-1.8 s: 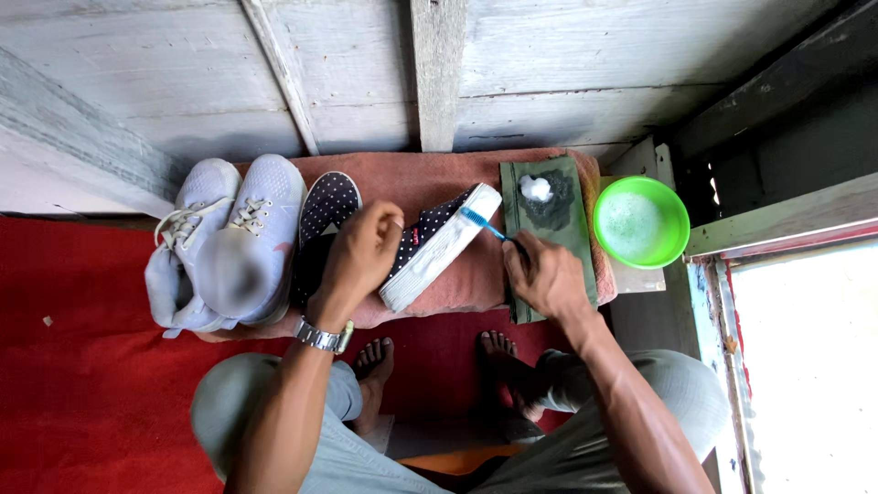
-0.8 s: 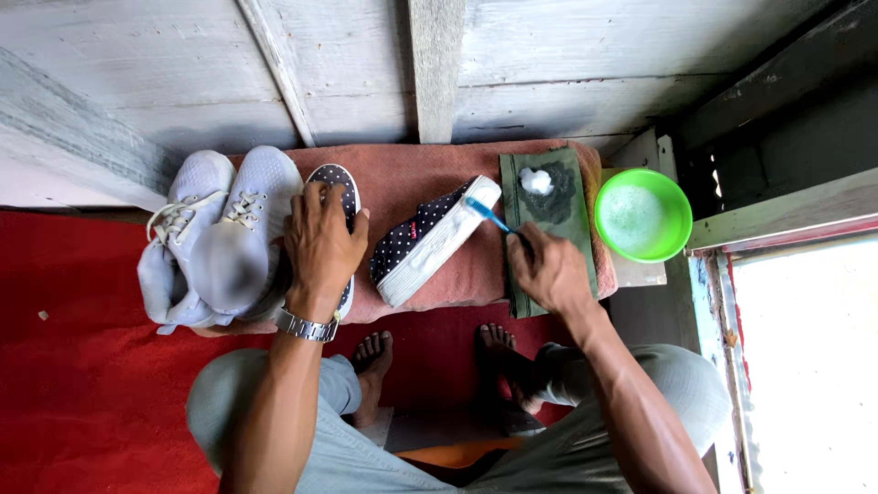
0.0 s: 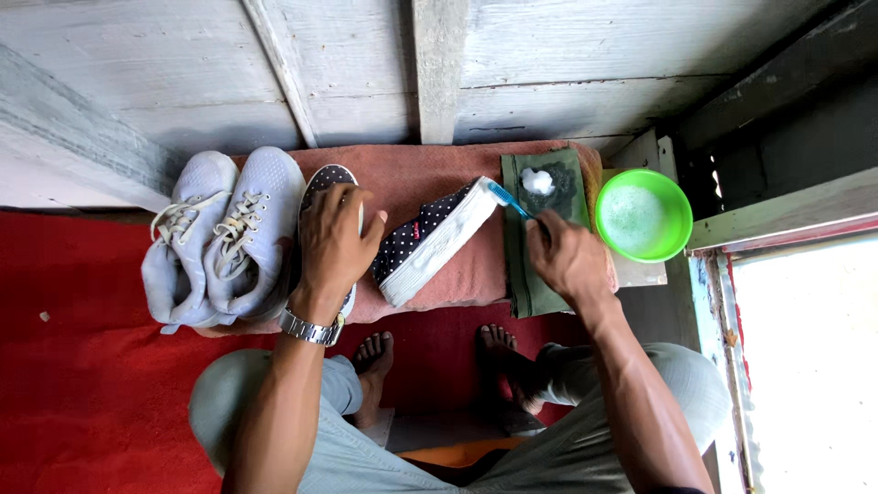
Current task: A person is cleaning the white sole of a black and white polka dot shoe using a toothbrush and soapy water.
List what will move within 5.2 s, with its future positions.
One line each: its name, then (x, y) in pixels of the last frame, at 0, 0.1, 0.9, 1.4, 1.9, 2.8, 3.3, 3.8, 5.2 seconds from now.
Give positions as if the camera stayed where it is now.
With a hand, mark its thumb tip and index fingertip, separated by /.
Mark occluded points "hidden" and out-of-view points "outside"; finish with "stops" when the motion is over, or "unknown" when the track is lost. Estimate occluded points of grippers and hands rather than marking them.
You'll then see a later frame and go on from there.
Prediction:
blue toothbrush: (519, 209) (513, 212) (506, 214) (511, 211) (505, 217) (505, 216) (496, 222) (514, 207) (517, 206)
left hand: (381, 218)/(370, 201) (389, 216)/(379, 200) (399, 224)/(392, 206) (398, 225)/(395, 220) stops
right hand: (525, 230)/(534, 235) (524, 230)/(527, 240) (522, 232)/(522, 245) (519, 230)/(526, 240) (517, 235)/(525, 247) (517, 238)/(523, 243) (509, 245)/(515, 248) (530, 226)/(531, 233) (531, 225)/(537, 227)

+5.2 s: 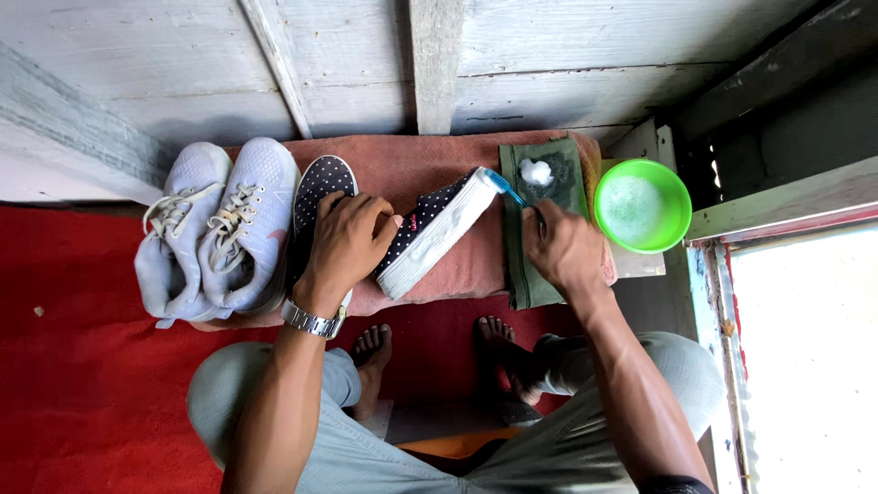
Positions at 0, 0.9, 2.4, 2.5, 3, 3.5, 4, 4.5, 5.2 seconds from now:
blue toothbrush: (516, 198) (488, 224) (499, 212) (515, 198) (496, 215) (503, 207) (508, 202) (486, 224) (485, 225)
right hand: (530, 216)/(536, 219) (501, 242)/(511, 245) (509, 234)/(517, 231) (529, 217)/(536, 219) (508, 233)/(520, 237) (515, 225)/(522, 237) (519, 223)/(522, 225) (498, 245)/(505, 247) (497, 246)/(501, 243)

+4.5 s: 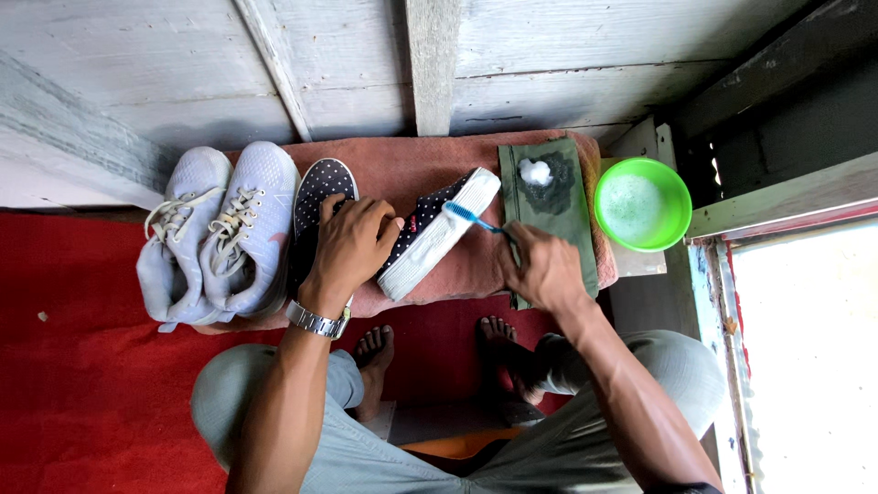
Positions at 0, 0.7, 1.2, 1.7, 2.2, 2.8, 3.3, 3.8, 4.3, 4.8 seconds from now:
blue toothbrush: (486, 225) (485, 226) (494, 213) (514, 197) (491, 219) (506, 215) (476, 239) (495, 216) (516, 196) (493, 221)
right hand: (498, 245)/(506, 248) (497, 247)/(501, 244) (508, 237)/(512, 234) (529, 217)/(533, 218) (507, 240)/(509, 243) (509, 237)/(491, 253) (476, 261)/(464, 276) (502, 236)/(504, 233) (529, 217)/(529, 214) (511, 233)/(509, 232)

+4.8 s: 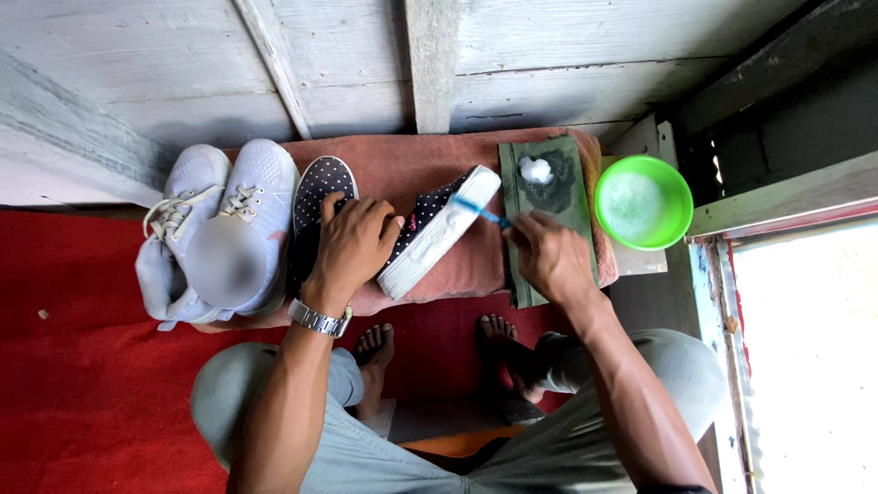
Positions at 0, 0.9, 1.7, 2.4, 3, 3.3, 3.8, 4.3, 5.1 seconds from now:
blue toothbrush: (494, 218) (509, 200) (503, 202) (505, 200) (495, 213) (484, 223) (508, 198) (496, 209) (486, 218)
right hand: (512, 231)/(510, 229) (521, 214)/(525, 214) (513, 219)/(516, 215) (519, 219)/(522, 214) (509, 231)/(513, 235) (502, 241)/(506, 240) (521, 222)/(527, 225) (509, 230)/(515, 232) (498, 241)/(502, 239)

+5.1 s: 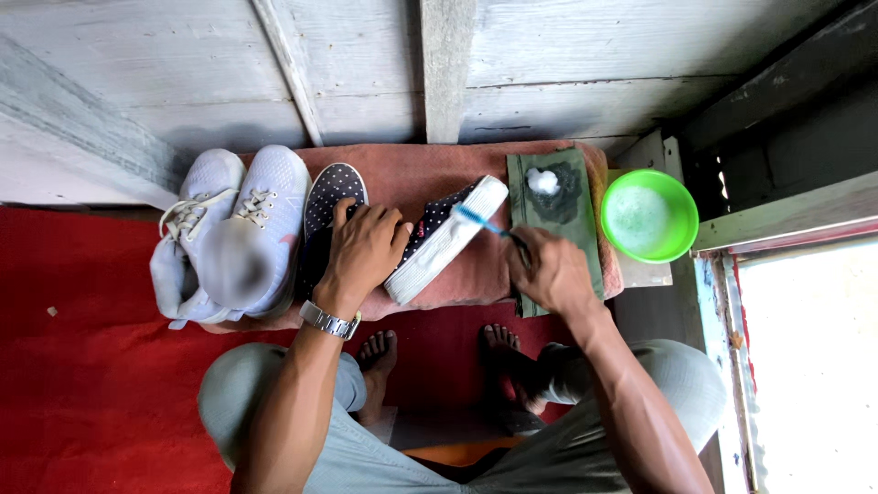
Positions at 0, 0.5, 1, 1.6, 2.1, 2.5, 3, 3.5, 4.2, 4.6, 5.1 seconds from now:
blue toothbrush: (494, 228) (499, 222) (516, 210) (492, 230) (512, 211) (515, 210) (499, 223) (491, 231) (488, 234) (492, 233) (509, 214)
right hand: (505, 251)/(509, 249) (516, 239)/(517, 241) (527, 230)/(530, 228) (510, 247)/(511, 252) (526, 230)/(531, 231) (527, 226)/(531, 229) (513, 241)/(517, 246) (508, 247)/(511, 247) (503, 255)/(508, 250) (506, 252)/(509, 248) (521, 233)/(525, 233)

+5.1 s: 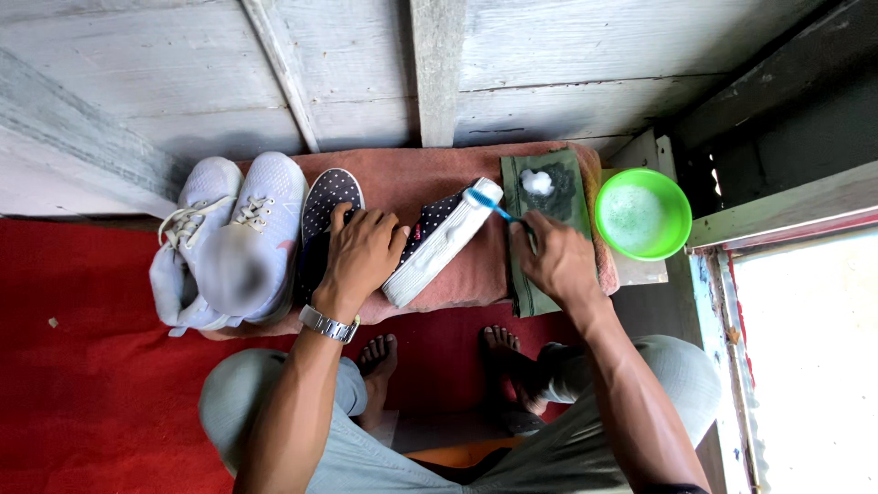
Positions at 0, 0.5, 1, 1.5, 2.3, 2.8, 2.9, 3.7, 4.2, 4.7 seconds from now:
blue toothbrush: (503, 214) (495, 221) (479, 239) (502, 214) (505, 213) (497, 219) (479, 237) (482, 235) (499, 220) (503, 214)
right hand: (516, 232)/(520, 233) (508, 240)/(511, 241) (497, 255)/(500, 250) (518, 233)/(517, 236) (517, 230)/(524, 226) (510, 236)/(514, 240) (498, 253)/(501, 251) (499, 250)/(504, 250) (515, 233)/(513, 237) (513, 233)/(518, 233)

